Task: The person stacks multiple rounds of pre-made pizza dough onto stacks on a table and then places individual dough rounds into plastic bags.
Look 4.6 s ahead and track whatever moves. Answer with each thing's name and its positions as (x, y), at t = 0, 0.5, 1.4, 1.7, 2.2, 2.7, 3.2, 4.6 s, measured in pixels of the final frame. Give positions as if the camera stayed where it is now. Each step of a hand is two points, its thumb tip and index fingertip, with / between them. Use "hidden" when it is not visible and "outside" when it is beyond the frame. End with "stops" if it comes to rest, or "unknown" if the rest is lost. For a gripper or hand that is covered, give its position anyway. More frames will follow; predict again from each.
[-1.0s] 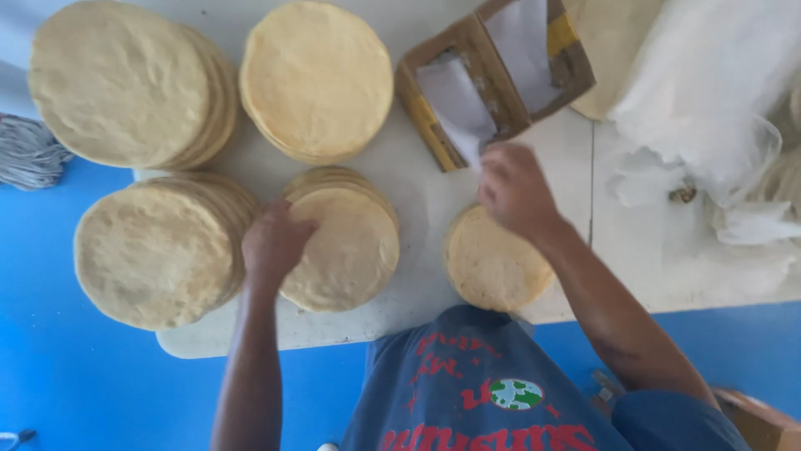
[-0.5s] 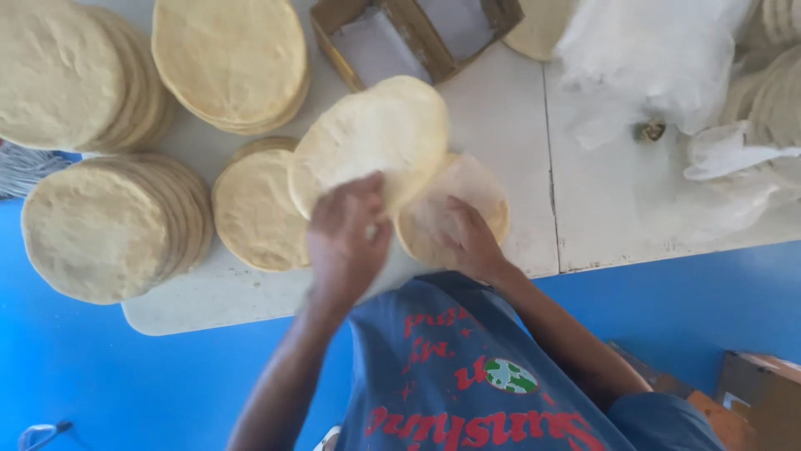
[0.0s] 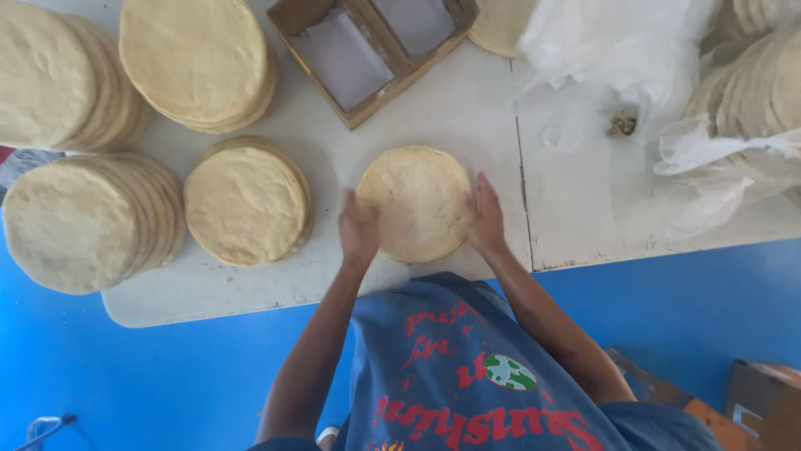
small pizza dough round: (244, 205) (244, 205) (257, 205) (334, 153) (416, 202) (388, 213) (388, 213) hidden
small pizza dough round: hidden hidden (238, 202) (238, 202) (238, 202) (238, 202) (222, 211) (405, 206)
thin white paper sheet: (342, 59) (342, 59) (403, 170) (411, 210) hidden hidden hidden hidden
thin white paper sheet: hidden hidden (337, 49) (337, 49) (337, 49) (318, 44) (339, 43) hidden
left hand: (380, 207)/(347, 189) (307, 201)/(282, 177) (227, 178)/(217, 173) (341, 222)/(336, 194) (380, 211)/(346, 187) (235, 184)/(195, 157) (190, 183)/(173, 175) (370, 195)/(346, 179)
right hand: (466, 197)/(483, 177) (348, 88)/(349, 70) (399, 207)/(401, 180) (435, 213)/(434, 200) (466, 197)/(482, 181) (324, 57)/(322, 49) (339, 51)/(343, 49) (450, 213)/(477, 190)

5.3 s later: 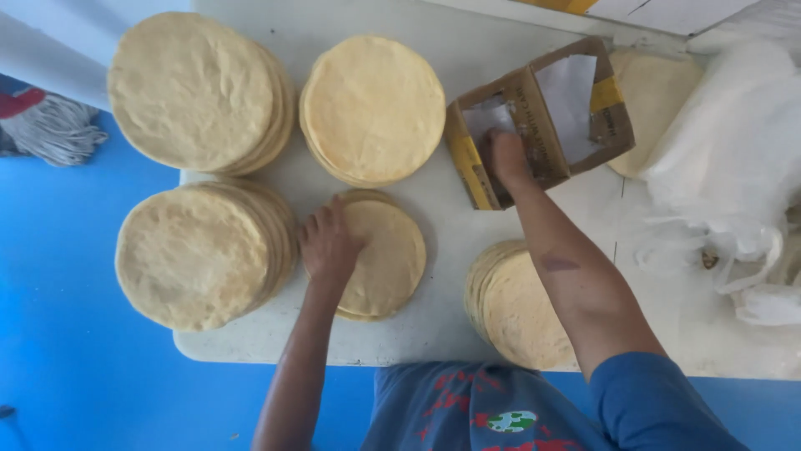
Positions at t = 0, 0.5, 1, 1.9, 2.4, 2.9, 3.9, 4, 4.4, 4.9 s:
small pizza dough round: (372, 257) (449, 232) (565, 321) (523, 314) (523, 314) (523, 314) hidden hidden hidden hidden
small pizza dough round: hidden (357, 248) (357, 248) (357, 248) (357, 248) (349, 293) (549, 310) (539, 301) (523, 293) (521, 318)
thin white paper sheet: (488, 125) (540, 274) hidden hidden hidden hidden hidden hidden hidden hidden
thin white paper sheet: hidden (484, 142) (484, 142) (484, 142) (484, 142) (461, 137) hidden hidden hidden hidden
left hand: (367, 240)/(334, 198) (435, 253)/(420, 244) (546, 356)/(550, 320) (526, 326)/(523, 274) (342, 233)/(320, 188) (344, 286)/(324, 271) (574, 405)/(586, 369) (542, 339)/(538, 308) (495, 302)/(474, 273) (353, 263)/(320, 224)
right hand: (488, 142)/(484, 141) (539, 292)/(541, 286) (620, 314)/(611, 303) (574, 242)/(589, 233) (472, 155)/(473, 156) (465, 159)/(461, 157) (626, 319)/(617, 305) (610, 311)/(608, 297) (584, 309)/(597, 292) (463, 165)/(461, 166)

